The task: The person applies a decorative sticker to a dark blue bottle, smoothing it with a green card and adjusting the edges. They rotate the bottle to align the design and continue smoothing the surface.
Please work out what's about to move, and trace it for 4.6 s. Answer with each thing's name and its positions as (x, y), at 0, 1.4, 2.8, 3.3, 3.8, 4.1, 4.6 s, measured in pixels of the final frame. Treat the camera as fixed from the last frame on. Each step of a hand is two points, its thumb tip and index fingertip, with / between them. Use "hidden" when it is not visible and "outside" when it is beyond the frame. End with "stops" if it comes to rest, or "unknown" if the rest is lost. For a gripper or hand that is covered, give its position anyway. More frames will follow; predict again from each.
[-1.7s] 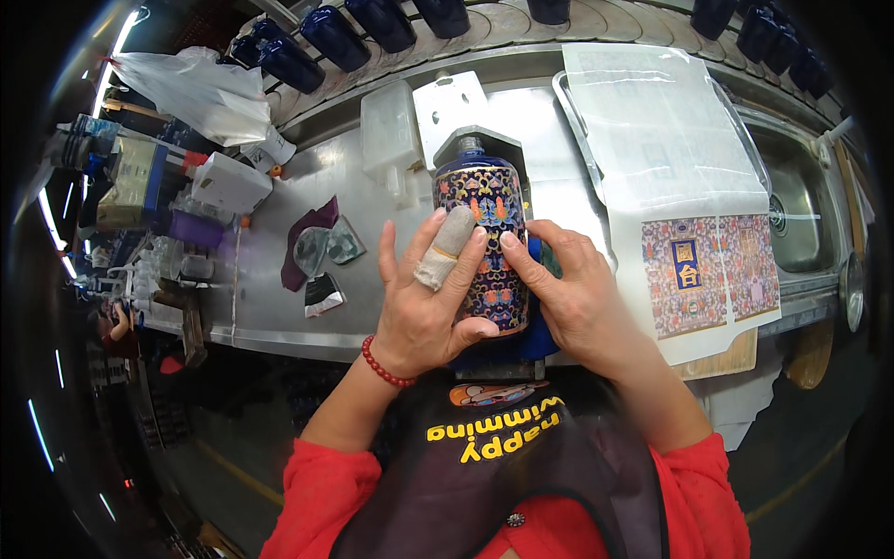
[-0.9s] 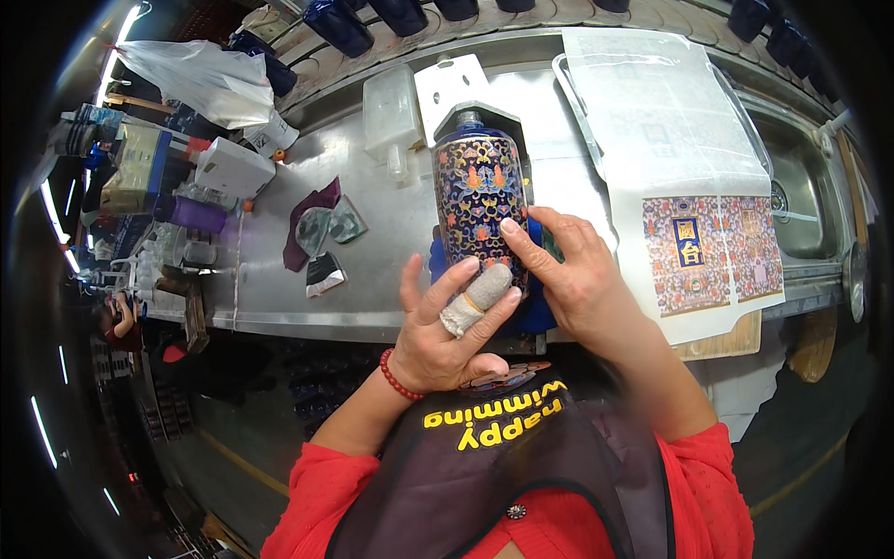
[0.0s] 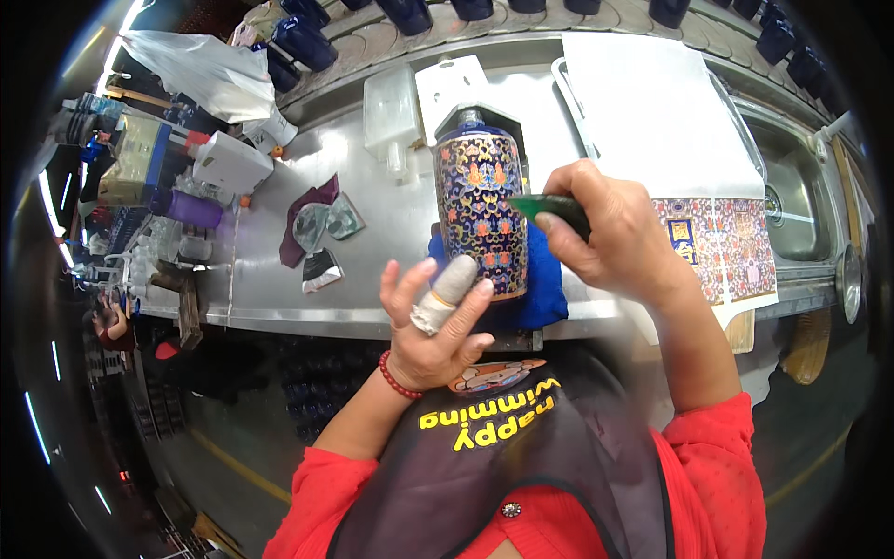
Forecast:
green smoothing card: (550, 212) (513, 309) (528, 356) (530, 320) (566, 290) (527, 338) (542, 298)
left hand: (494, 338)/(489, 290) (498, 303)/(436, 228) (477, 299)/(441, 201) (477, 289)/(442, 200) (495, 308)/(432, 207) (494, 302)/(433, 208) (475, 292)/(439, 205)
right hand: (546, 222)/(552, 195) (511, 250)/(504, 244) (546, 337)/(526, 326) (547, 332)/(528, 315) (549, 283)/(562, 269) (546, 335)/(528, 316) (550, 318)/(532, 299)

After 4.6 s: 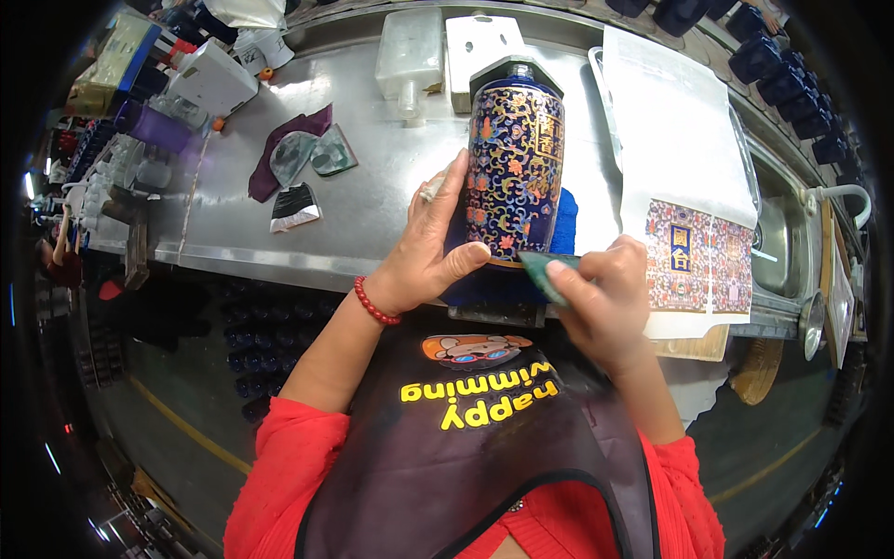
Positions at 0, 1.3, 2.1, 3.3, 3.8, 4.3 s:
green smoothing card: (548, 274) hidden hidden (558, 279) (569, 255) hidden
left hand: (489, 256)/(458, 155) (486, 270)/(467, 181) (489, 292)/(491, 237) (485, 289)/(488, 239) (500, 290)/(484, 209) (523, 209)/(489, 108)
right hand: (557, 296)/(552, 273) (584, 269)/(572, 228) (560, 294)/(516, 261) (560, 261)/(565, 234) (567, 247)/(574, 214) (577, 176)/(548, 108)

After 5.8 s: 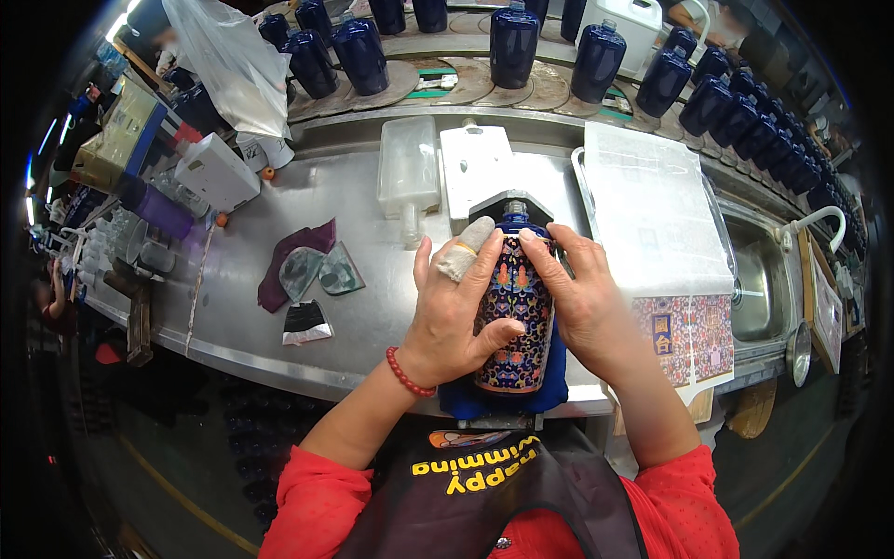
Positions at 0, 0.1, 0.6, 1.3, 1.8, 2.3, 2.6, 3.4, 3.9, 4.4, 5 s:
right hand: (558, 289)/(527, 237) (558, 292)/(528, 238) (552, 296)/(526, 242) (548, 296)/(523, 246) (558, 306)/(526, 258) (555, 305)/(526, 257) (557, 314)/(527, 264) (559, 321)/(536, 264) (560, 325)/(527, 273) (554, 323)/(525, 272) (562, 325)/(525, 273)

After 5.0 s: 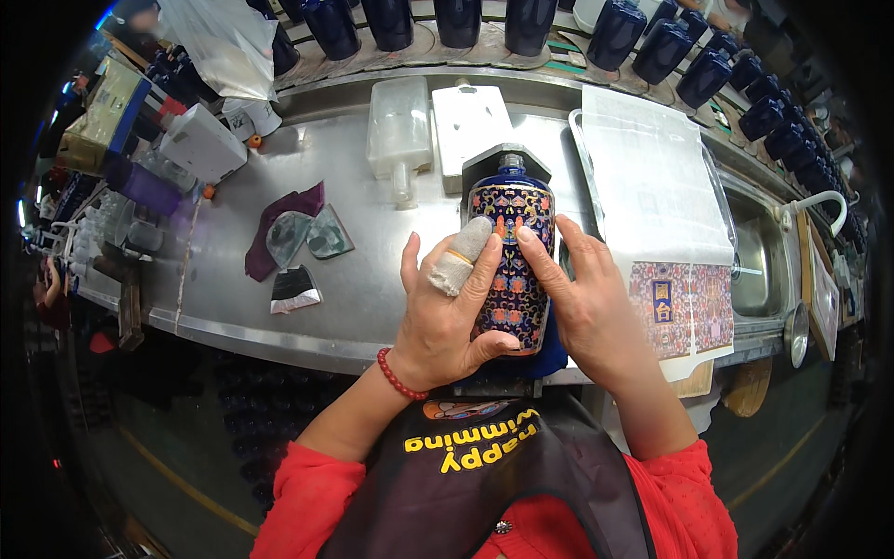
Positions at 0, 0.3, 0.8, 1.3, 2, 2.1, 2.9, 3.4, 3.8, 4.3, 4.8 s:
green smoothing card: hidden hidden hidden hidden hidden hidden hidden (574, 335) (532, 371) (565, 348) (525, 357)
left hand: (524, 349)/(491, 236) (519, 356)/(490, 248) (522, 354)/(495, 254) (522, 369)/(497, 262) (514, 389)/(495, 287) (511, 397)/(496, 298) (504, 407)/(503, 346) (499, 395)/(499, 345) (497, 393)/(493, 344) (499, 377)/(509, 350) (492, 379)/(491, 345)
right hand: (561, 285)/(522, 229) (557, 296)/(524, 239) (561, 301)/(525, 246) (556, 314)/(521, 259) (559, 321)/(520, 270) (562, 320)/(520, 270) (544, 323)/(519, 270) (573, 339)/(582, 321) (549, 378)/(544, 370) (562, 349)/(569, 333) (549, 367)/(544, 356)

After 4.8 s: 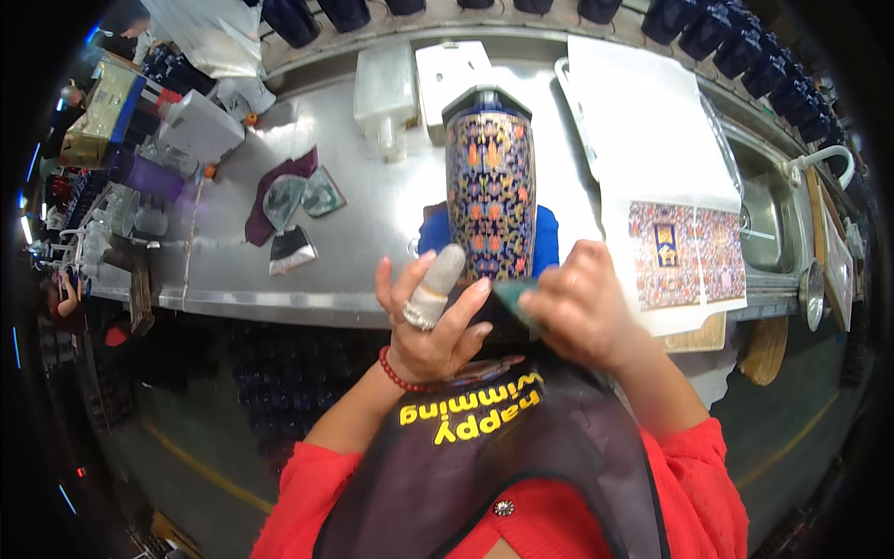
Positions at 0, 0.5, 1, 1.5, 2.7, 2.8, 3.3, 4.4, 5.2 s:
green smoothing card: (517, 298) (497, 234) (572, 196) (547, 125) (563, 127) (547, 138) (537, 100) (498, 265) (531, 133)
left hand: (485, 323)/(481, 286) (504, 299)/(451, 220) (524, 294)/(516, 188) (488, 195)/(459, 128) (523, 259)/(480, 147) (529, 301)/(501, 181) (509, 295)/(478, 199) (500, 296)/(449, 203) (501, 299)/(441, 203)
right hand: (545, 310)/(536, 293) (486, 210)/(485, 181) (569, 186)/(573, 177) (536, 114)/(539, 105) (567, 149)/(550, 105) (547, 133)/(539, 103) (529, 115)/(527, 92) (511, 234)/(500, 220) (530, 164)/(531, 142)

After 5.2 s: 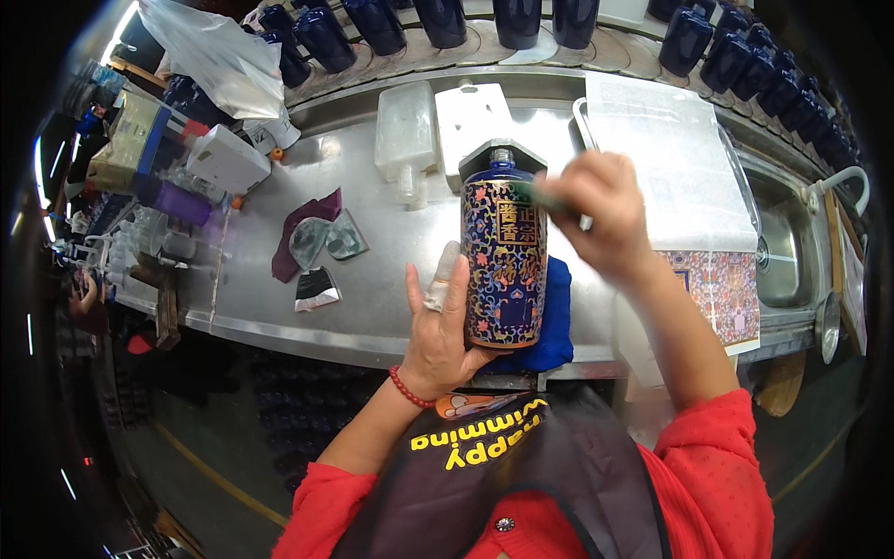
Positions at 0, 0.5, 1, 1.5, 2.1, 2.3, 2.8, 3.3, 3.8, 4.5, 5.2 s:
green smoothing card: (542, 197) (531, 308) (569, 266) (526, 196) (544, 195) (560, 206) (583, 225) (592, 228) (552, 210) (533, 325) (556, 240)
left hand: (513, 349)/(456, 259) (513, 376)/(481, 270) (493, 271)/(501, 190) (502, 259)/(475, 173) (513, 356)/(471, 262) (503, 363)/(456, 251) (514, 272)/(515, 183) (529, 256)/(536, 190) (464, 262)/(456, 192) (508, 343)/(460, 257) (507, 342)/(453, 254)
right hand: (540, 228)/(541, 207) (539, 316)/(539, 296) (566, 267)/(572, 252) (533, 175)/(535, 176) (543, 170)/(546, 178) (560, 175)/(561, 183) (587, 198)/(583, 202) (595, 202)/(591, 203) (545, 184)/(548, 178) (541, 333)/(541, 311) (545, 288)/(542, 262)

